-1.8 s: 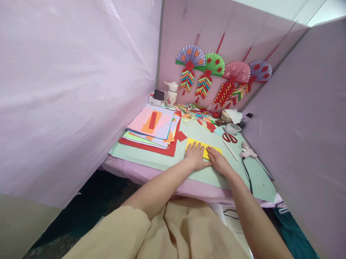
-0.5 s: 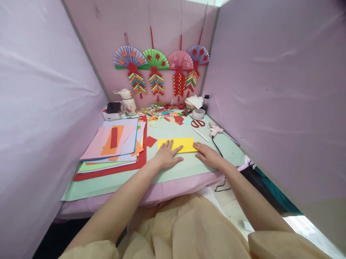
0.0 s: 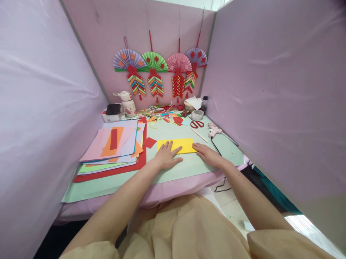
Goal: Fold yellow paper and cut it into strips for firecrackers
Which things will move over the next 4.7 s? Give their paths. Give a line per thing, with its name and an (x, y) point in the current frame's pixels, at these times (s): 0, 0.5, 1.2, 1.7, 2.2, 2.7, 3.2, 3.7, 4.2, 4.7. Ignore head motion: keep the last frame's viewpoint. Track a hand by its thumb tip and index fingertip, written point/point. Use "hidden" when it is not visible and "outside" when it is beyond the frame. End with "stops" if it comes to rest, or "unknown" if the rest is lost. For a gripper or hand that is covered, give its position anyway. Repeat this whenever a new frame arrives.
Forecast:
folded yellow paper: (177, 146) (176, 146) (176, 147) (176, 147) (178, 145) (186, 164) (181, 186) (183, 188) (186, 193) (185, 196)
right hand: (197, 152)/(191, 147) (189, 160)/(182, 151) (188, 162)/(182, 152) (187, 160)/(182, 154) (194, 146)/(190, 144) (196, 154)/(194, 133) (180, 164)/(182, 167) (181, 163)/(185, 168) (184, 165)/(187, 169) (185, 166)/(190, 171)

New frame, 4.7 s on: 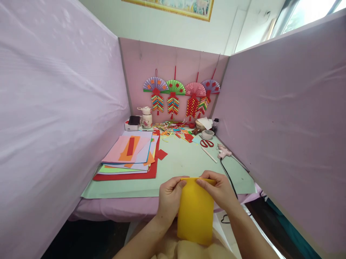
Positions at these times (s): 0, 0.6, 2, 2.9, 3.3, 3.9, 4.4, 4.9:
folded yellow paper: (196, 210) (199, 207) (198, 207) (197, 205) (197, 210) (191, 191) (191, 203) (192, 203)
left hand: (186, 180)/(189, 180) (190, 178)/(194, 177) (191, 178)/(193, 183) (189, 172)/(189, 174) (190, 169)/(191, 172) (191, 174)/(195, 178) (195, 184)/(201, 186) (192, 186)/(199, 189)
right hand: (198, 180)/(202, 186) (201, 173)/(205, 178) (208, 173)/(210, 176) (204, 177)/(207, 182) (204, 176)/(208, 181) (207, 172)/(206, 159) (202, 178)/(202, 182) (206, 180)/(205, 183)

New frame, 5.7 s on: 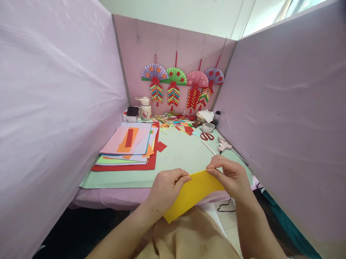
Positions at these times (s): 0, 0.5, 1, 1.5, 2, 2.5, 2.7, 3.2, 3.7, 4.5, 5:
folded yellow paper: (192, 191) (193, 185) (195, 188) (198, 184) (202, 182) (204, 183) (205, 181) (204, 180) (223, 162) (189, 157) (187, 162)
left hand: (187, 176)/(191, 180) (184, 178)/(187, 181) (181, 178)/(182, 181) (178, 178)/(181, 180) (176, 175)/(179, 178) (179, 177)/(173, 184) (174, 177)/(174, 183) (169, 174)/(171, 181) (156, 166)/(159, 167) (172, 162)/(180, 161) (178, 187)/(181, 172)
right hand: (210, 169)/(210, 171) (213, 167)/(213, 169) (215, 167)/(216, 169) (220, 167)/(220, 170) (225, 167)/(226, 170) (230, 166)/(232, 169) (234, 166)/(235, 168) (233, 167)/(235, 170) (262, 160)/(267, 161) (216, 163)/(213, 163) (197, 176)/(193, 165)

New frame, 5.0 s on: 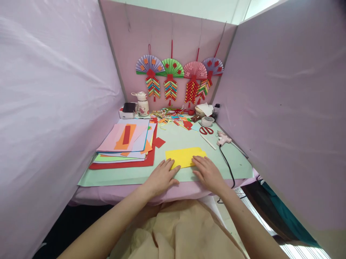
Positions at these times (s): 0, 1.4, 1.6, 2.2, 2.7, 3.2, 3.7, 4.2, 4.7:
folded yellow paper: (186, 158) (186, 157) (186, 166) (190, 170) (188, 189) (190, 192) (175, 184) (186, 182) (191, 189)
left hand: (177, 182)/(180, 167) (180, 187)/(175, 168) (177, 183)/(175, 176) (183, 177)/(187, 176) (184, 194)/(189, 194) (177, 198)/(185, 196) (158, 192)/(168, 189) (173, 190)/(178, 181) (185, 190)/(191, 193)
right hand: (196, 171)/(192, 160) (209, 169)/(205, 164) (206, 173)/(203, 168) (198, 178)/(193, 174) (194, 191)/(190, 196) (207, 191)/(206, 197) (238, 178)/(236, 179) (207, 183)/(206, 186) (205, 189)/(203, 193)

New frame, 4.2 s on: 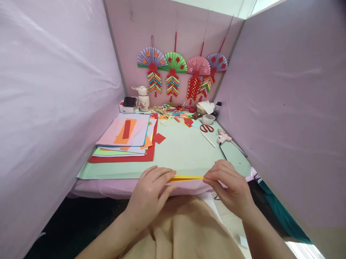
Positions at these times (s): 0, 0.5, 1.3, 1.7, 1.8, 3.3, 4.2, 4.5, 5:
folded yellow paper: (187, 178) (191, 184) (196, 184) (206, 158) (199, 166) (187, 160) (186, 158) stops
left hand: (174, 185)/(179, 176) (186, 185)/(191, 188) (157, 185)/(163, 187) (161, 172)/(168, 178) (161, 166)/(179, 178) (168, 157)/(175, 156) (171, 167)/(175, 156) (170, 163)/(174, 157) (169, 152)/(169, 153)
right hand: (207, 179)/(207, 182) (205, 185)/(204, 189) (241, 190)/(239, 193) (241, 172)/(242, 172) (232, 177)/(232, 178) (203, 160)/(201, 159) (205, 164)/(195, 155) (202, 162)/(195, 158) (202, 153)/(199, 155)

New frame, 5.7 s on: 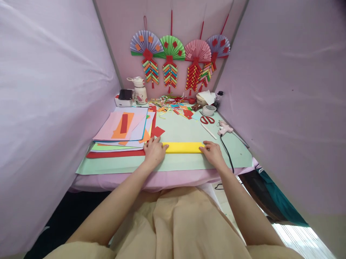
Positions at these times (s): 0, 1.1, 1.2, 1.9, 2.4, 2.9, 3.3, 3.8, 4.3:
left hand: (167, 145)/(164, 151) (166, 143)/(164, 139) (174, 143)/(170, 133) (199, 160)/(188, 144) unknown

